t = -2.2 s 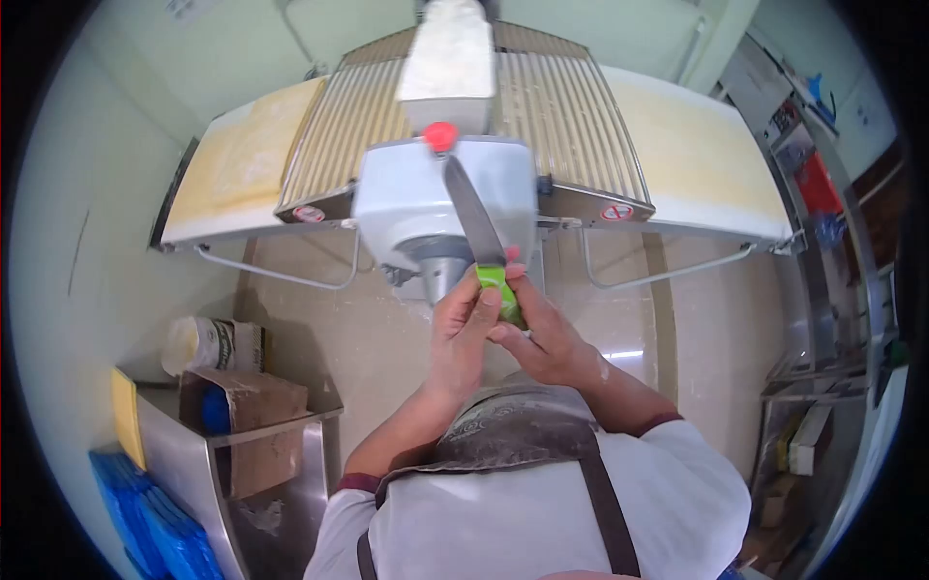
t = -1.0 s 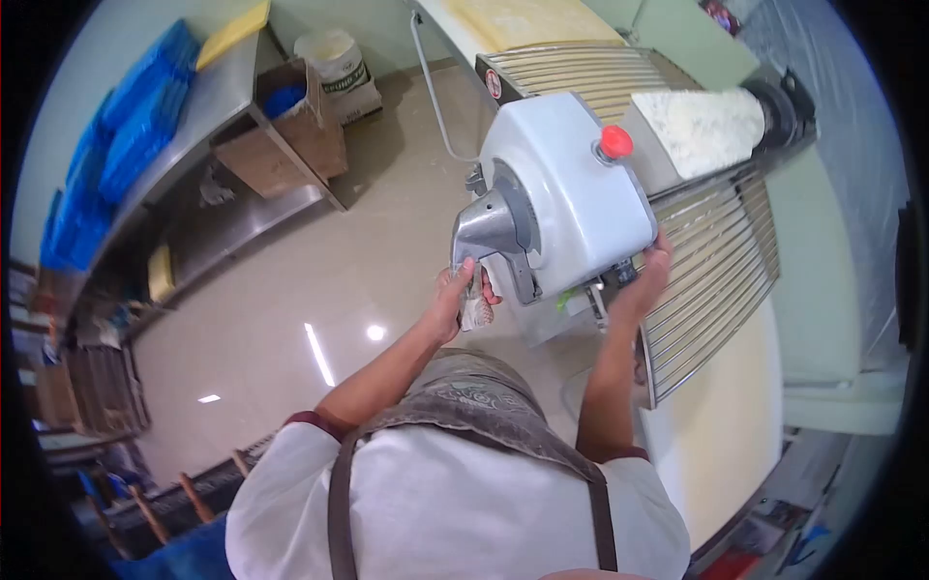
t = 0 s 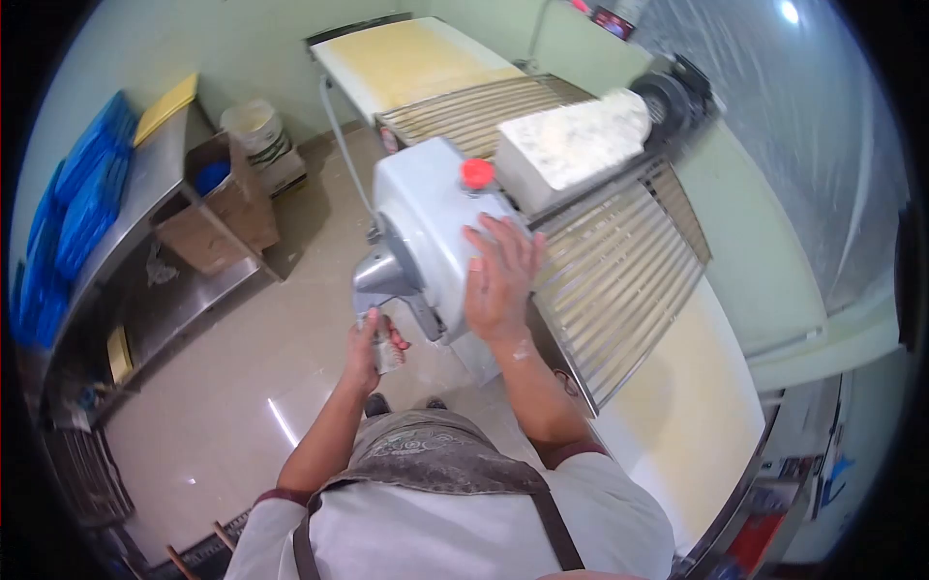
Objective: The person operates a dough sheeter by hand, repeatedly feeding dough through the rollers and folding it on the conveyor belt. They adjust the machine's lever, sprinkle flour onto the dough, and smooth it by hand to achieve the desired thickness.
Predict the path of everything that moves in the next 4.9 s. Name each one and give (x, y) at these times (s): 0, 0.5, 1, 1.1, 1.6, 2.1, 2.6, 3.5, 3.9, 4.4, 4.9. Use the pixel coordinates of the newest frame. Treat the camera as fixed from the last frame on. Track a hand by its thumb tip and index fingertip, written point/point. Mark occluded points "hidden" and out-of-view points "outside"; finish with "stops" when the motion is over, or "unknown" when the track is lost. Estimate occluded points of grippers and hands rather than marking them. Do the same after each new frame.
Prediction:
left hand: (371, 309)/(388, 327) (372, 301)/(387, 325) (376, 309)/(389, 326) (376, 309)/(391, 327) (382, 310)/(391, 328) (375, 305)/(384, 318) (382, 301)/(383, 318) (378, 307)/(380, 306) (378, 300)/(380, 297) (387, 292)/(379, 294) (385, 310)/(387, 305)
right hand: (472, 262)/(471, 231) (445, 255)/(452, 213) (387, 185)/(387, 157) (371, 168)/(383, 151) (378, 161)/(404, 162) (359, 189)/(370, 146) (441, 257)/(455, 209) (525, 250)/(526, 231) (440, 256)/(436, 216) (429, 237)/(427, 196) (377, 169)/(384, 153)

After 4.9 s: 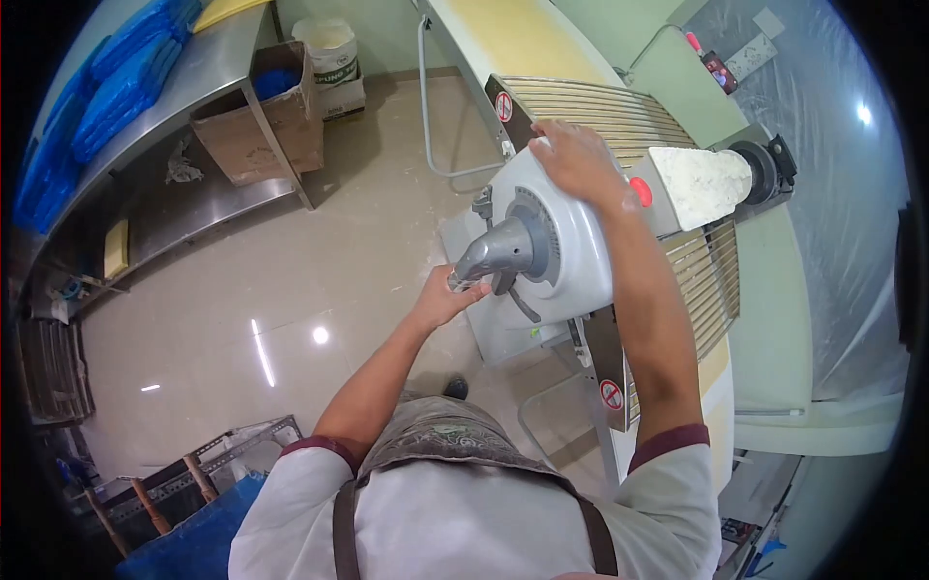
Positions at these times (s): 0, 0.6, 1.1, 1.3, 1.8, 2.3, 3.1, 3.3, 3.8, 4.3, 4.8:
yellow dough sheet: (581, 116) (581, 116) (581, 116) (581, 116) (649, 311) (657, 287) (581, 74) stops
left hand: (488, 288)/(483, 281) (487, 287)/(481, 282) (480, 277)/(470, 267) (474, 277)/(463, 269) (489, 261)/(470, 243) (474, 252)/(452, 240) (503, 269)/(474, 251) (484, 281)/(469, 267) (477, 274)/(464, 264) (480, 276)/(466, 266) (544, 220)/(519, 173)
right hand: (538, 144)/(541, 129) (528, 136)/(545, 145) (521, 117)/(537, 127) (547, 189)/(557, 158) (661, 397)/(671, 394) (625, 369)/(630, 348) (646, 286)/(626, 277) (660, 285)/(640, 270) (661, 286)/(643, 270) (685, 159)/(699, 157) (764, 149)/(757, 158)

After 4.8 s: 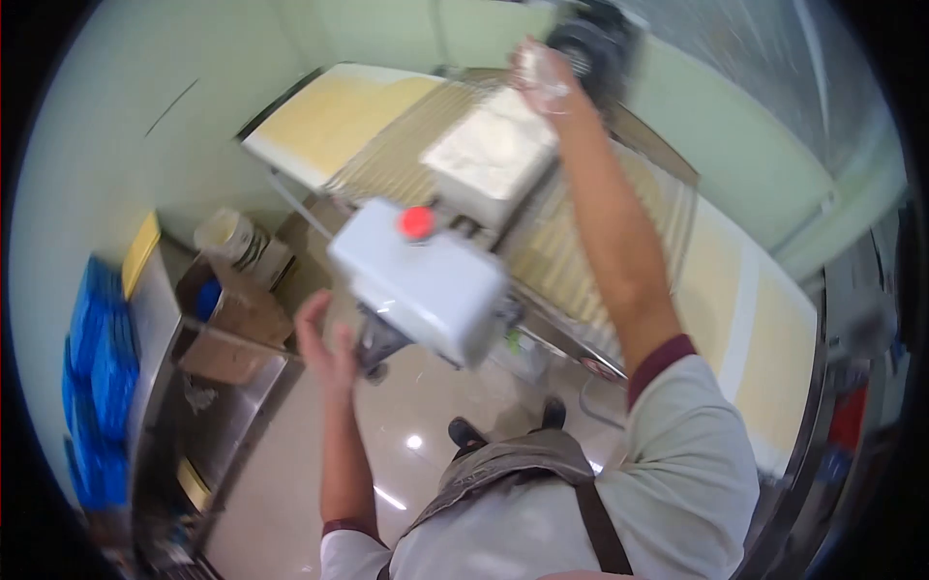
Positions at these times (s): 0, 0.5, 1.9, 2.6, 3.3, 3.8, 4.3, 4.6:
yellow dough sheet: (486, 181) (486, 181) (486, 181) (486, 181) (486, 181) (773, 329) (696, 380) (689, 388)
left hand: (347, 325)/(321, 297) (326, 199)/(321, 200) (326, 210)/(317, 205) (319, 203)/(316, 214) (317, 193)/(315, 210) (315, 247)/(337, 243) (390, 361)/(382, 361) (388, 363)/(377, 359)
right hand: (528, 34)/(527, 51) (840, 437)/(839, 434) (835, 403)/(830, 399) (676, 308)/(696, 286) (702, 263)/(721, 258) (717, 367)/(734, 359) (693, 369)/(713, 360) (680, 362)/(698, 353)

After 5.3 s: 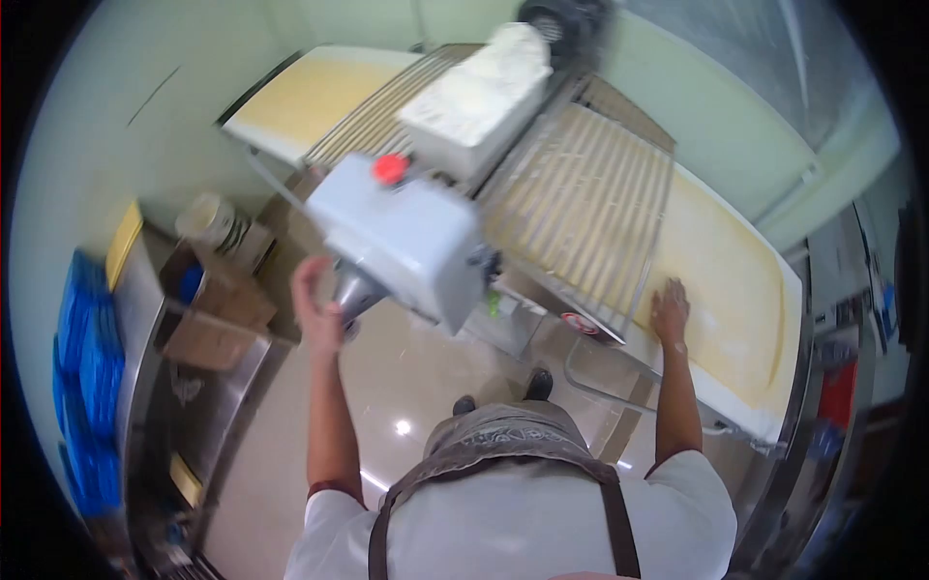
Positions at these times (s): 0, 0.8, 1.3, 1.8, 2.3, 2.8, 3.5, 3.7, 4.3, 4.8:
yellow dough sheet: (697, 275) (621, 253) (603, 216) (556, 214) (360, 110) stops
left hand: (339, 302)/(315, 259) (343, 158)/(340, 164) (361, 154)/(359, 156) (365, 152)/(361, 159) (372, 150)/(365, 158) (332, 245)/(298, 218) (362, 322)/(351, 320) (361, 323)/(350, 319) (364, 324)/(353, 320) (340, 338)/(344, 309)
right hand: (656, 294)/(670, 280) (731, 261)/(742, 251) (631, 306)/(647, 286) (609, 238)/(600, 212) (690, 258)/(693, 241) (482, 236)/(475, 229) (499, 211)/(475, 206) (499, 212)/(477, 208) (386, 247)/(374, 225) (400, 197)/(420, 180)

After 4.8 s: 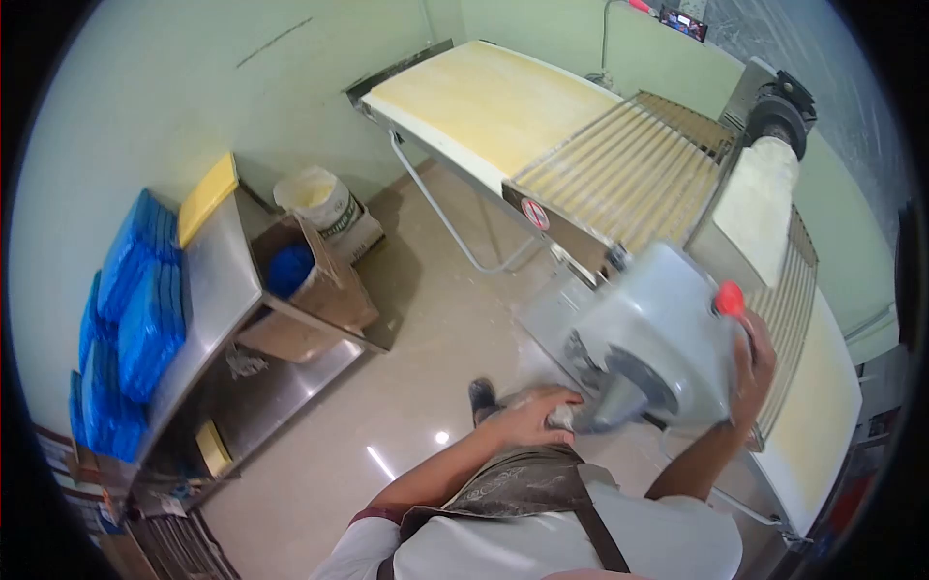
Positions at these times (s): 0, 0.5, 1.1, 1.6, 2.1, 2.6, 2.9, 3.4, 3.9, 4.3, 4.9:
yellow dough sheet: (544, 138) (544, 138) (544, 138) (808, 406) (851, 389) (817, 356) (812, 371) (804, 383) (794, 420) (817, 440) (835, 441)
left hand: (569, 433)/(571, 398) (676, 270)/(691, 233) (863, 293)/(870, 286) (847, 406)/(847, 399) (885, 329)/(877, 348) (826, 177)/(827, 183) (845, 250)/(839, 234) (795, 373)/(780, 351) (761, 334)/(765, 307) (807, 336)/(805, 312) (832, 388)/(829, 387)
right hand: (738, 338)/(741, 316) (746, 337)/(742, 331) (793, 409)/(809, 393) (821, 469)/(821, 469) (861, 439)/(863, 437) (792, 344)/(805, 320) (791, 341)/(804, 317) (798, 387)/(809, 368) (816, 496)/(819, 505) (818, 503)/(817, 518) (825, 509)/(822, 509)

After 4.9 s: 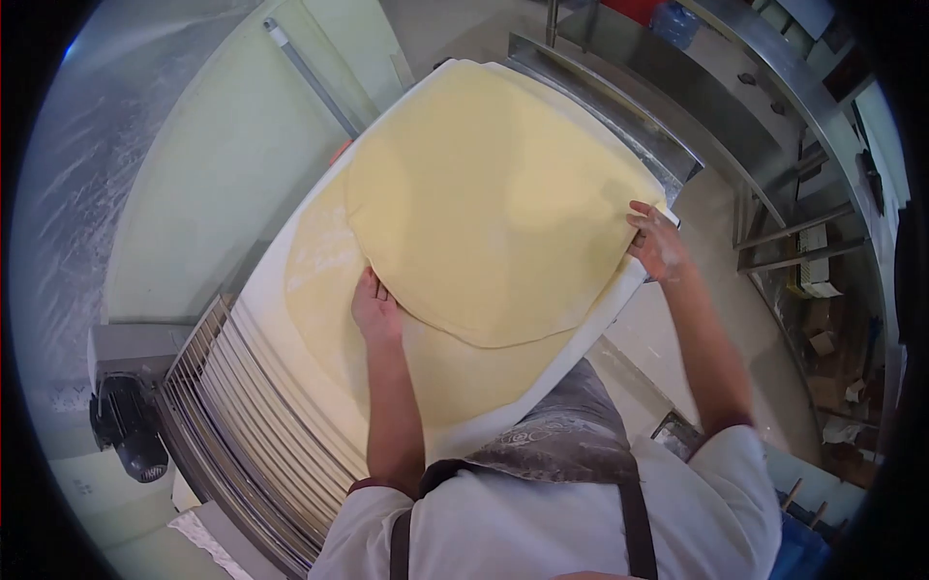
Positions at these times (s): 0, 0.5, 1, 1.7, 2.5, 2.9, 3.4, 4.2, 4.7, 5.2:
yellow dough sheet: (472, 232) (513, 212) (546, 176) (526, 187) (469, 235) (473, 236) (474, 233) (478, 255) (450, 280) (423, 294)
left hand: (364, 275)/(369, 264) (359, 146)/(368, 154) (428, 84)/(424, 88) (447, 73)/(434, 80) (449, 214)/(449, 214) (471, 193)/(477, 197) (446, 176)/(446, 185) (475, 203)/(467, 204) (347, 393)/(327, 405) (343, 384)/(348, 379)
right hand: (628, 222)/(627, 206) (655, 204)/(648, 195) (650, 188)/(645, 181) (651, 196)/(647, 188) (635, 211)/(634, 196) (659, 201)/(657, 184) (640, 217)/(637, 202) (643, 256)/(632, 245) (504, 161)/(489, 146) (331, 277)/(315, 269)

